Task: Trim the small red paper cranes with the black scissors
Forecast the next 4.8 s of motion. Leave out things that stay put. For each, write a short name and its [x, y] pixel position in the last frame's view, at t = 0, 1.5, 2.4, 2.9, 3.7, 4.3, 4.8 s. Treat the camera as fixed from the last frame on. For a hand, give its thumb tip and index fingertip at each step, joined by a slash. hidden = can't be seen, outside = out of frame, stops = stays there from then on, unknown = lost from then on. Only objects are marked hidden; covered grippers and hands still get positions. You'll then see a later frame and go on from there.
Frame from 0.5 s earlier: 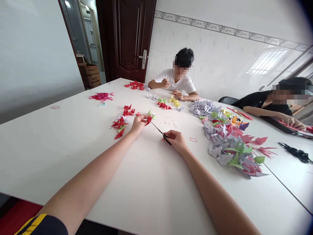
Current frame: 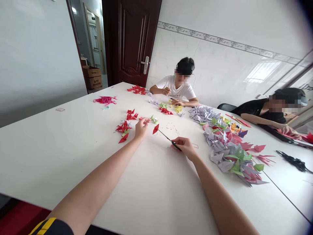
black-handled scissors: [172, 142] [160, 125] [156, 130] [153, 129] [167, 142] stops
small red paper crane: [156, 129] [141, 120] [141, 121] [141, 120] [154, 125] stops
left hand: [147, 124]/[151, 121] [144, 128]/[150, 125] [141, 127]/[142, 120] [140, 126]/[140, 120] [156, 125]/[155, 122] stops
right hand: [171, 145]/[171, 143] [157, 127]/[162, 127] [155, 133]/[157, 131] [152, 131]/[153, 130] [166, 145]/[168, 143] [168, 146]/[168, 142] [168, 146]/[167, 143]

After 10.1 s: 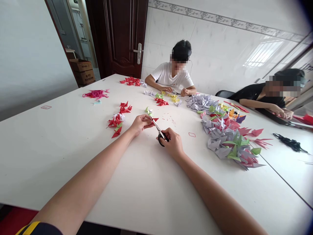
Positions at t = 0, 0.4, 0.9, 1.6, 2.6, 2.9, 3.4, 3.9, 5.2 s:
small red paper crane: [155, 120] [154, 120] [155, 121] [155, 121] [155, 120] [152, 120] [149, 116] stops
left hand: [154, 122]/[151, 120] [154, 122]/[151, 120] [155, 122]/[152, 121] [156, 123]/[153, 121] [155, 122]/[152, 120] [153, 120]/[150, 118] [150, 117]/[148, 115] stops

